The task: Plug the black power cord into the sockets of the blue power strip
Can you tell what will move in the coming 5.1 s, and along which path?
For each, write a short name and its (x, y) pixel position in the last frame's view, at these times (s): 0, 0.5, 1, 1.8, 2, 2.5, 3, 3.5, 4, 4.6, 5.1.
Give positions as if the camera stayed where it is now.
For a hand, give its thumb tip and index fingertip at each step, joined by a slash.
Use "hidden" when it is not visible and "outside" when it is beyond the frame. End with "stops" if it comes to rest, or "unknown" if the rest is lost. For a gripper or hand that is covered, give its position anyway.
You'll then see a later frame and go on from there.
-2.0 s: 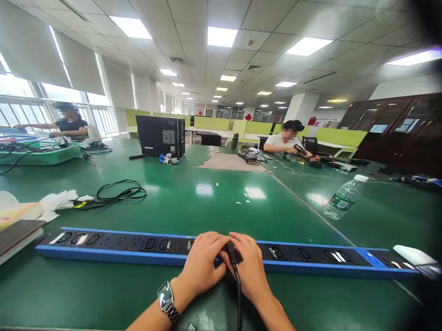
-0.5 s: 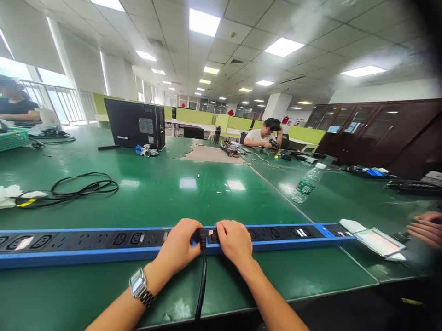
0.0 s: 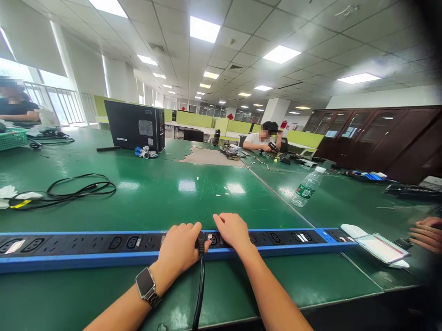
right hand: (214, 216)/(216, 229) (212, 231)/(215, 238) (213, 232)/(215, 237) (213, 227)/(211, 227) stops

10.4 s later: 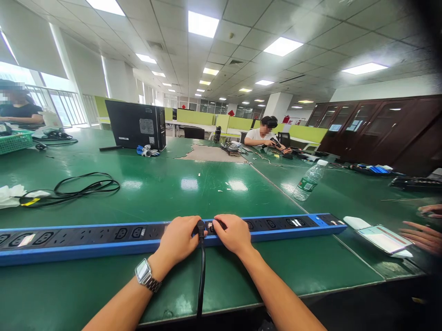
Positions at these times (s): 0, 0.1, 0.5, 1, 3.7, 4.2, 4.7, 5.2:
black power cord with plug: (202, 242) (202, 242) (148, 237) (142, 247) (149, 242) stops
left hand: (203, 231)/(203, 227) (202, 228)/(201, 224) (165, 215)/(162, 213) (156, 228)/(153, 222) unknown

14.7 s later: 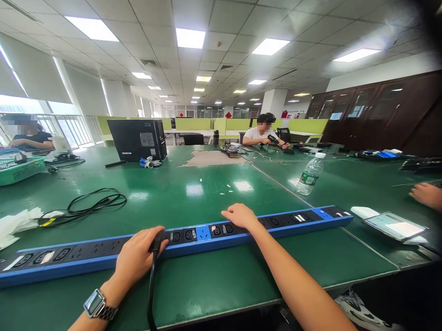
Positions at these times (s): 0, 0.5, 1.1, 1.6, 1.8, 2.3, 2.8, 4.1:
black power cord with plug: (155, 254) (156, 252) (156, 253) (156, 253) (155, 254) (197, 241) (202, 242) (207, 245)
left hand: (167, 240)/(164, 231) (166, 240)/(164, 231) (166, 240)/(164, 231) (166, 240)/(164, 230) (166, 240)/(164, 230) (204, 228)/(201, 224) (209, 231)/(206, 225) (207, 241)/(208, 223)

